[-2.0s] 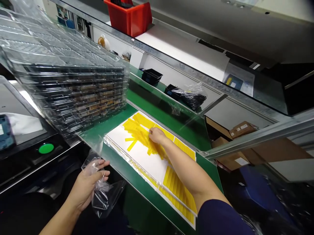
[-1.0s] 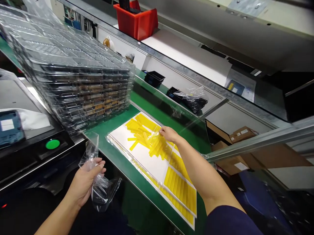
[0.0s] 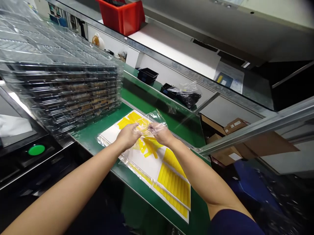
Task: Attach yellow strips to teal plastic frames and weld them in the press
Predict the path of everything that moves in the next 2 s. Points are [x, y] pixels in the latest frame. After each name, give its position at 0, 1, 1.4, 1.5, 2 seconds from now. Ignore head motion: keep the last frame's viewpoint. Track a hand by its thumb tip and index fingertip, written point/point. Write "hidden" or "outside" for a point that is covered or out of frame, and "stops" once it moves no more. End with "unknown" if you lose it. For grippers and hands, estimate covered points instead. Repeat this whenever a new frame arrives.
crumpled clear plastic film bunch: [110, 154] [133, 133] [130, 131] [129, 131] [127, 135]
clear plastic film sheet: [154, 124] [152, 120] [149, 116] [147, 116] [140, 118]
right hand: [149, 129]/[148, 130] [164, 127]/[163, 129] [165, 123]/[165, 126] [165, 122]/[165, 125] [149, 123]/[150, 126]

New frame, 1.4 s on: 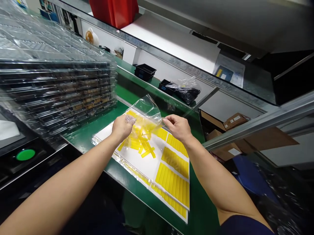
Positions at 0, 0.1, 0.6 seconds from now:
crumpled clear plastic film bunch: [126, 131] [124, 131] [120, 135]
clear plastic film sheet: [145, 115] [142, 115] [134, 117]
right hand: [162, 121]/[162, 124] [162, 120]/[162, 123] [144, 122]/[145, 126]

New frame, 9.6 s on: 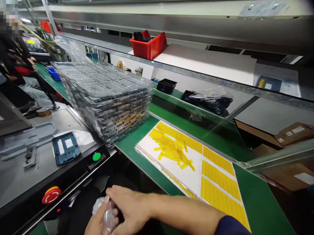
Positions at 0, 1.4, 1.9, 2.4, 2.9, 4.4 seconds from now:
crumpled clear plastic film bunch: [104, 213] [93, 224] [100, 216] [103, 215] stops
clear plastic film sheet: hidden hidden [173, 135] [179, 128] [180, 135] [172, 150]
left hand: [111, 195]/[111, 198] [108, 207]/[100, 218] [114, 205]/[107, 214] [117, 204]/[110, 212] [116, 205]/[110, 212] [117, 205]/[112, 203]

